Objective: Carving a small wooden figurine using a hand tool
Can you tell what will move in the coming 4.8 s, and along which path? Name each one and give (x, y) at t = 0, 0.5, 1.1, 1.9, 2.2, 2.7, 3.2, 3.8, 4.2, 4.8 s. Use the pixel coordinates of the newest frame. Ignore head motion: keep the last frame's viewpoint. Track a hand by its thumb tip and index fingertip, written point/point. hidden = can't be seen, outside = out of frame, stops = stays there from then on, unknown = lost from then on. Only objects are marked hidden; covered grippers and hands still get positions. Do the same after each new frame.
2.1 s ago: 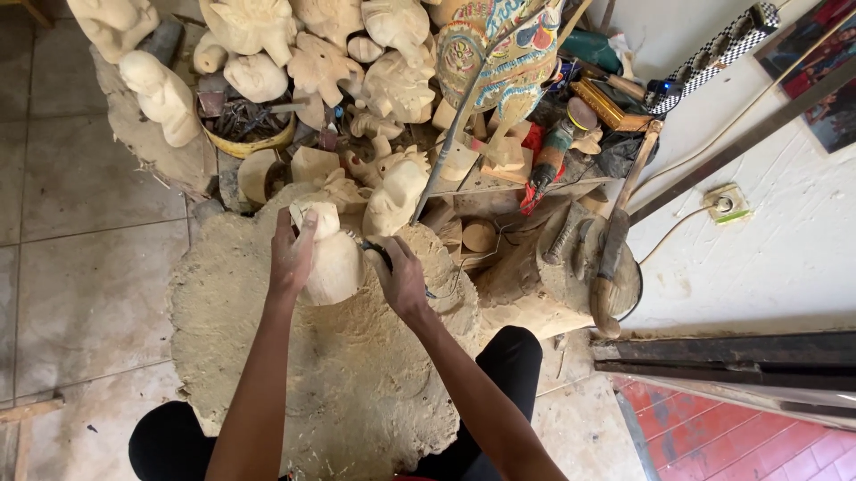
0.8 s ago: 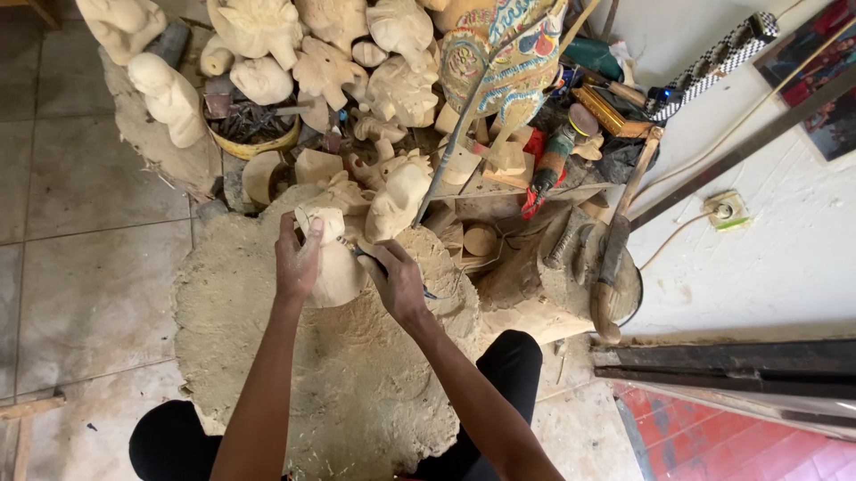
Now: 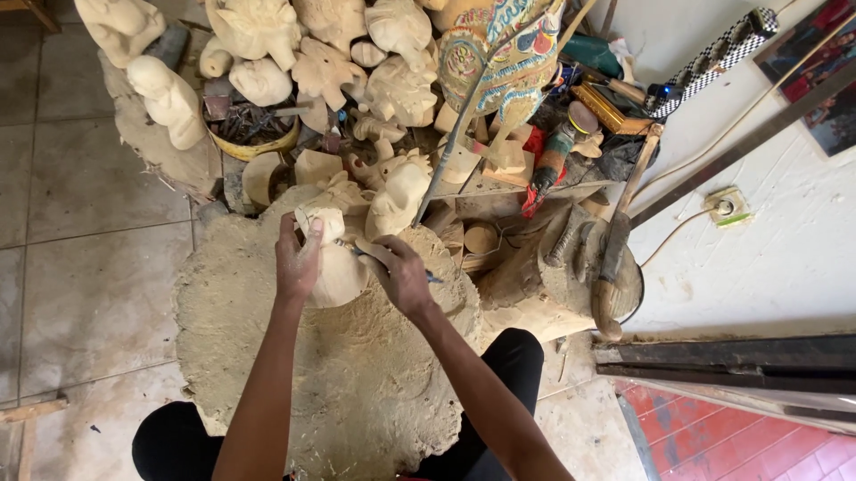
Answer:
black rotary carving tool: (377, 259) (399, 235) (398, 235) (399, 241) (397, 246) (391, 255) (391, 257) (398, 251) (397, 251) (380, 255)
left hand: (316, 217)/(309, 213) (316, 220)/(308, 215) (315, 219)/(308, 215) (316, 221)/(309, 217) (317, 221)/(309, 216) (327, 233)/(304, 227) (344, 239)/(327, 201) (354, 224)/(333, 195) (353, 225)/(333, 194) (330, 227)/(317, 199)
right hand: (361, 256)/(365, 252) (356, 247)/(358, 244) (363, 244)/(363, 240) (374, 245)/(372, 241) (378, 245)/(376, 242) (379, 255)/(373, 248) (366, 260)/(367, 256) (366, 254)/(372, 252) stops

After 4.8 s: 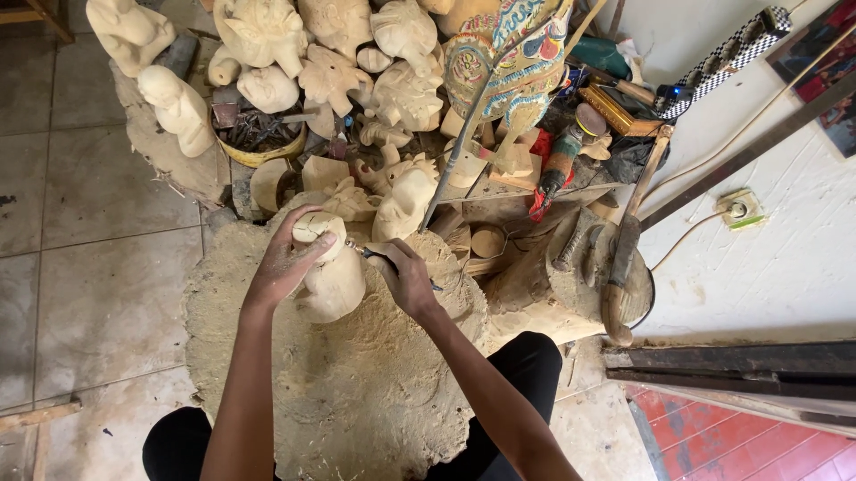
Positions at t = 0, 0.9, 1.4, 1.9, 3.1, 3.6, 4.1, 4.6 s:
pale wooden figurine: (330, 269) (329, 271) (333, 264) (333, 258) (345, 249) stops
black rotary carving tool: (387, 262) (376, 273) (373, 278) (385, 282) (387, 280) (384, 266) stops
left hand: (336, 235)/(324, 207) (333, 240)/(319, 208) (357, 229)/(329, 199) (355, 230)/(315, 197) (361, 237)/(346, 212) (363, 221)/(353, 214) (358, 223)/(349, 217) (357, 224)/(349, 217)
right hand: (371, 257)/(364, 247) (365, 268)/(361, 259) (365, 277)/(362, 265) (370, 278)/(369, 270) (379, 278)/(378, 271) (373, 263)/(373, 253) (369, 263)/(369, 257) (368, 266)/(369, 261)

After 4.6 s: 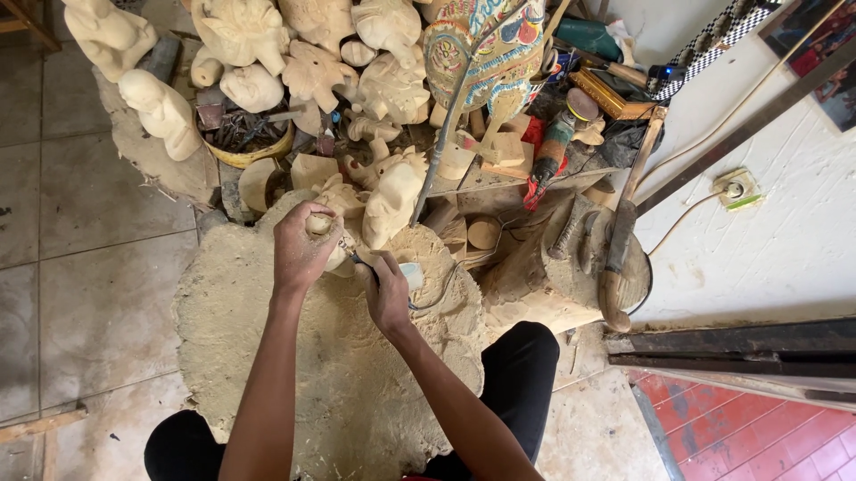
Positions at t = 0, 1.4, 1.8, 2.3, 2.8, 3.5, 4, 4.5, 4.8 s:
pale wooden figurine: (329, 242) (328, 241) (329, 241) (332, 245) (323, 250) (310, 264) (312, 261) (316, 260) (319, 256)
black rotary carving tool: (368, 267) (370, 266) (379, 270) (380, 269) (371, 265) (371, 262) (380, 262) (363, 236) (373, 227)
left hand: (341, 221)/(334, 215) (339, 223)/(331, 214) (345, 244)/(325, 215) (340, 234)/(326, 214) (335, 254)/(319, 229) (306, 286)/(280, 239) (314, 279)/(294, 246) (327, 272)/(306, 240) (330, 263)/(308, 234)
right hand: (356, 264)/(357, 259) (364, 261)/(361, 253) (362, 262)/(362, 257) (368, 259)/(364, 248) (368, 259)/(362, 247) (378, 274)/(381, 255) (385, 279)/(391, 256) (392, 253)/(389, 224) (405, 257)/(396, 222)

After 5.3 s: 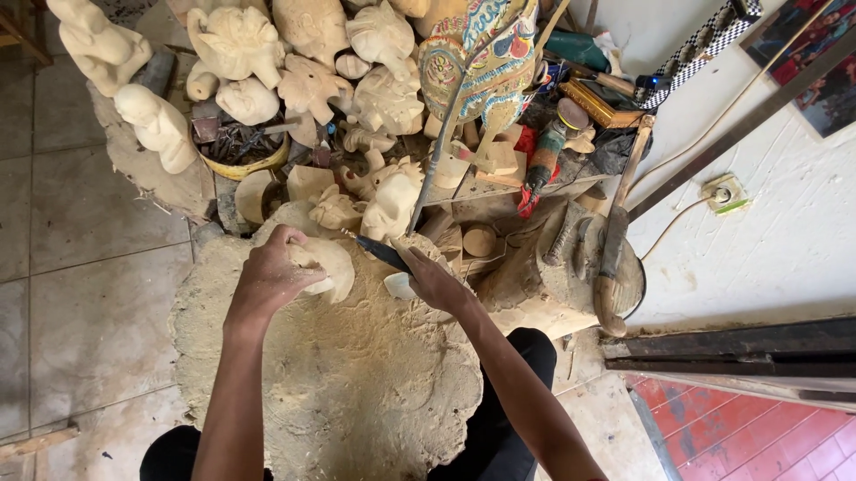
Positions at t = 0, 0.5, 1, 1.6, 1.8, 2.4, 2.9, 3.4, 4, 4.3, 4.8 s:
pale wooden figurine: (321, 267) (319, 267) (320, 267) (321, 268) (319, 269) (336, 288) (347, 287) (340, 291) (345, 288) stops
black rotary carving tool: (383, 253) (379, 257) (379, 257) (381, 263) (379, 263) (411, 266) stops
small piece of sandpaper: (400, 286) (400, 286) (400, 286) (400, 286) (400, 286) (427, 273) (396, 262) (350, 279) (358, 282) (383, 263) (375, 270)
left hand: (325, 271)/(304, 245) (324, 274)/(301, 246) (323, 273)/(302, 247) (326, 273)/(305, 245) (323, 277)/(301, 246) (338, 298)/(328, 266) (338, 318)/(334, 270) (359, 327)/(327, 263) (358, 327)/(328, 273) (365, 325)/(328, 270) (358, 321)/(325, 269)
right hand: (409, 278)/(391, 246) (407, 279)/(390, 257) (408, 282)/(384, 248) (405, 279)/(388, 261) (402, 272)/(387, 257) (415, 272)/(414, 275) (382, 267)/(379, 270) (331, 311)/(333, 293) (339, 304)/(338, 299) (366, 264)/(352, 248) (349, 287)/(349, 276)

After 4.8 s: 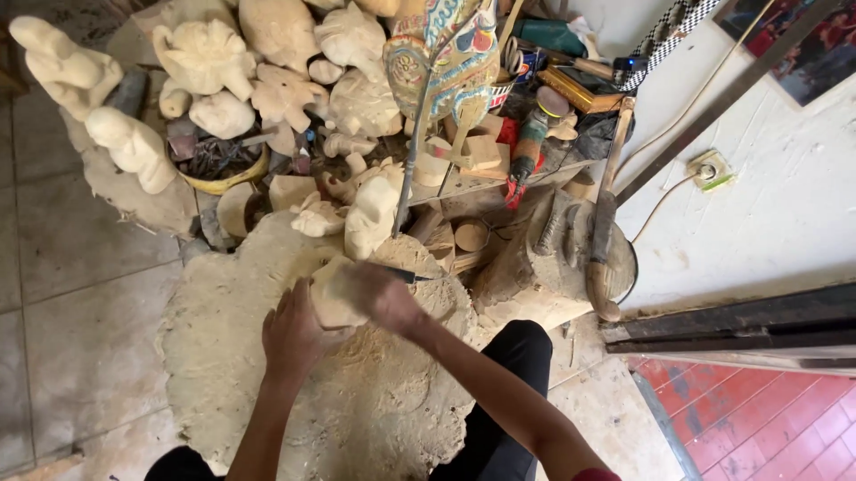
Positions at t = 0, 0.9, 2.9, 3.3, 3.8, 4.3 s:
small piece of sandpaper: (345, 282) (344, 287) (341, 303) (339, 280) (344, 269) (350, 265)
right hand: (334, 298)/(334, 287) (336, 312)/(330, 299) (341, 327)/(322, 311) (326, 302)/(322, 294) (336, 283)/(332, 277) (335, 292)/(333, 285)

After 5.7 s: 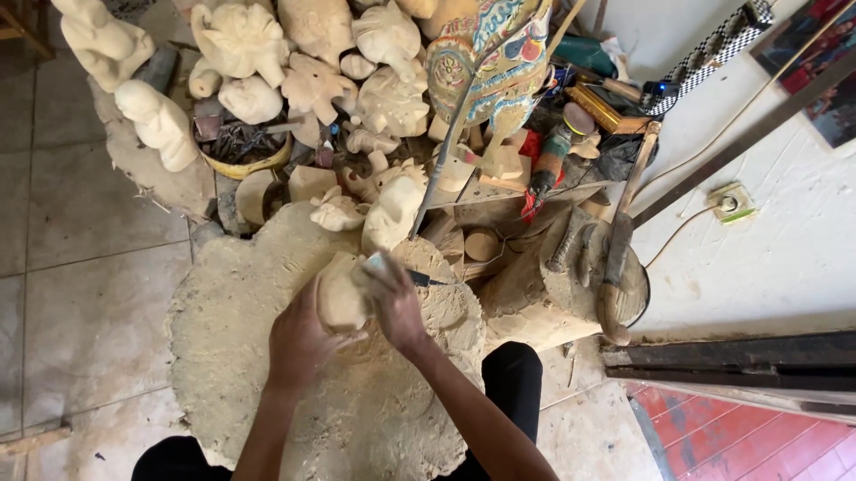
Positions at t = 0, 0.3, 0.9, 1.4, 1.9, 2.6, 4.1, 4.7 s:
small piece of sandpaper: (374, 265) (380, 274) (396, 297) (358, 290) (367, 260) (359, 278) (361, 289) (378, 261)
left hand: (368, 335)/(316, 275) (357, 325)/(315, 277) (374, 329)/(328, 265) (352, 322)/(321, 255) (347, 321)/(323, 257) (346, 315)/(318, 250) (355, 329)/(334, 264) (331, 333)/(293, 269)
right hand: (360, 287)/(355, 277) (365, 296)/(359, 284) (384, 322)/(372, 307) (354, 313)/(340, 301) (354, 286)/(347, 272) (353, 298)/(342, 289) (375, 283)/(371, 276) (365, 280)/(360, 270)

